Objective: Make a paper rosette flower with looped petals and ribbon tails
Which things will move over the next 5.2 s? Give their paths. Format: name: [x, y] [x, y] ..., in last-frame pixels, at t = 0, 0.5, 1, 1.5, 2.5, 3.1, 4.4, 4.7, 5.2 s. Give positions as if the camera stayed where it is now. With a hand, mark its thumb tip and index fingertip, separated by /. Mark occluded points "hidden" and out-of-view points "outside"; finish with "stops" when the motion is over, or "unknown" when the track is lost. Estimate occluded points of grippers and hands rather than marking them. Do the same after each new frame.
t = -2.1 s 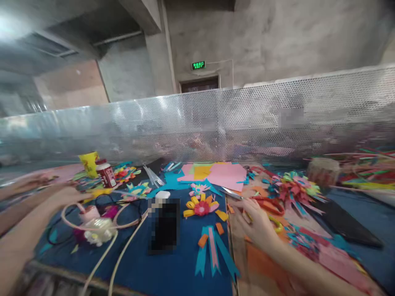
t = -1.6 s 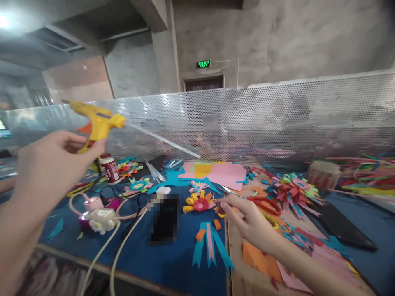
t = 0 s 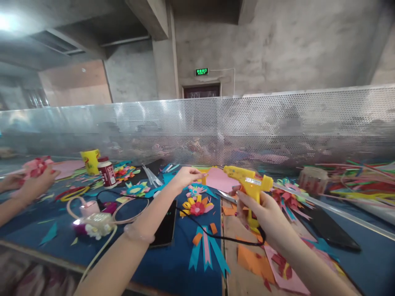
yellow hot glue gun: [250, 184] [238, 196] [238, 197] [238, 197] [236, 197] [228, 199] hidden [107, 193] [107, 193]
yellow looped paper petal: [204, 179] [202, 179] [202, 180] [201, 180] [196, 183] [191, 182] [107, 171] [159, 178] [216, 196]
left hand: [208, 175]/[203, 179] [207, 173]/[203, 175] [207, 174]/[202, 177] [207, 174]/[201, 177] [202, 174]/[197, 178] [196, 175]/[191, 178] [109, 169]/[113, 173] [161, 175]/[162, 180] [198, 206]/[195, 202]
right hand: [238, 190]/[237, 200] [226, 204]/[231, 216] [226, 205]/[233, 221] [225, 206]/[232, 221] [222, 207]/[231, 223] [215, 211]/[220, 220] [114, 172]/[112, 171] [164, 178]/[157, 173] [218, 199]/[222, 199]

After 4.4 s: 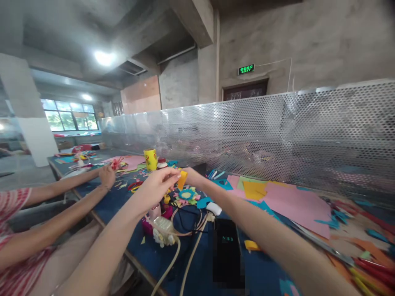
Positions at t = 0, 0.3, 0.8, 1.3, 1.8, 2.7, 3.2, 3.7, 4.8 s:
paper rosette with red center: [272, 242] [272, 242] [273, 244] [286, 227] [311, 239] [316, 245] [315, 246] [314, 246] [318, 249]
yellow looped paper petal: [181, 179] [235, 196] [320, 242] [344, 262] [340, 259] [344, 264] [344, 264] [341, 264] [348, 269]
left hand: [182, 176]/[184, 180] [236, 192]/[234, 197] [274, 240]/[267, 232] [286, 224]/[276, 216] [309, 233]/[291, 215] [314, 238]/[295, 220] [311, 237]/[293, 220] [307, 237]/[294, 224] [312, 238]/[296, 225]
right hand: [179, 177]/[176, 175] [243, 198]/[231, 188] [328, 249]/[332, 249] [355, 269]/[363, 288] [356, 269]/[359, 287] [357, 271]/[360, 287] [356, 273]/[361, 289] [354, 273]/[357, 288] [358, 274]/[360, 275]

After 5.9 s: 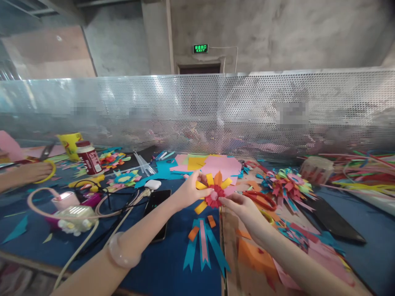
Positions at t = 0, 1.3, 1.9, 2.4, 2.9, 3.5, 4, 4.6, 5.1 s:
paper rosette with red center: [214, 195] [216, 197] [216, 195] [215, 193] [200, 208] [200, 214] stops
yellow looped paper petal: [225, 202] hidden hidden [228, 205] [211, 222] [213, 218] stops
left hand: [212, 190]/[206, 183] [214, 191]/[207, 183] [215, 190]/[207, 182] [196, 225]/[186, 227] [198, 266]/[205, 247] [190, 243]/[193, 229] [187, 234]/[192, 230] [191, 232]/[194, 230] [191, 233]/[194, 229]
right hand: [220, 198]/[221, 203] [220, 197]/[223, 202] [218, 200]/[222, 205] [220, 197]/[220, 205] [202, 206]/[213, 206] [211, 215]/[220, 218] [215, 221]/[218, 227] [213, 211]/[216, 215] [214, 211]/[216, 218]

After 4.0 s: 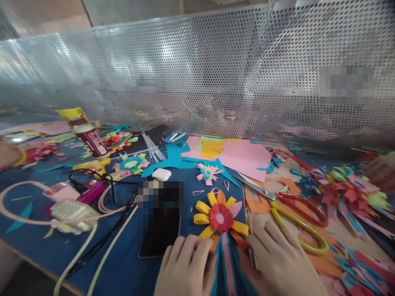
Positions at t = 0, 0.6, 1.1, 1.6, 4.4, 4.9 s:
yellow hot glue gun: [94, 165] [94, 165] [94, 165] [94, 165] [97, 166] [97, 146]
left hand: [206, 253]/[212, 247] [210, 250]/[214, 247] [211, 253]/[215, 247] [210, 257]/[216, 249] [92, 130]/[86, 124] unknown
right hand: [246, 242]/[248, 246] [242, 226]/[245, 230] [245, 228]/[245, 235] [247, 244]/[245, 242] unknown

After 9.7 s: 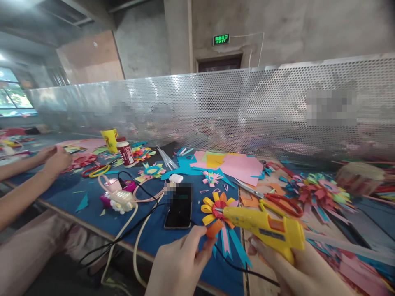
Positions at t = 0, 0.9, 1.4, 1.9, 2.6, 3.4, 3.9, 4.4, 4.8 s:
yellow hot glue gun: [268, 228] [195, 141] [115, 164] [123, 171] hidden hidden hidden hidden hidden
paper rosette with red center: [220, 209] [220, 209] [220, 209] [220, 209] [220, 210] [241, 192] [241, 196] [239, 199] [238, 201]
yellow looped paper petal: hidden [233, 220] [233, 220] [233, 220] [233, 218] [253, 210] [254, 216] [252, 221] [251, 222]
orange looped paper petal: [215, 229] [156, 211] hidden hidden [215, 214] [227, 208] [229, 212] [226, 213] [225, 212]
left hand: [209, 238]/[207, 238] [150, 226]/[146, 222] unknown
right hand: [252, 241]/[252, 251] [194, 146]/[195, 158] [112, 161]/[117, 161] [182, 164]/[185, 165] [221, 206]/[226, 204] [246, 189]/[250, 186] [248, 193]/[251, 189] [246, 195]/[251, 194] [245, 197]/[251, 196]

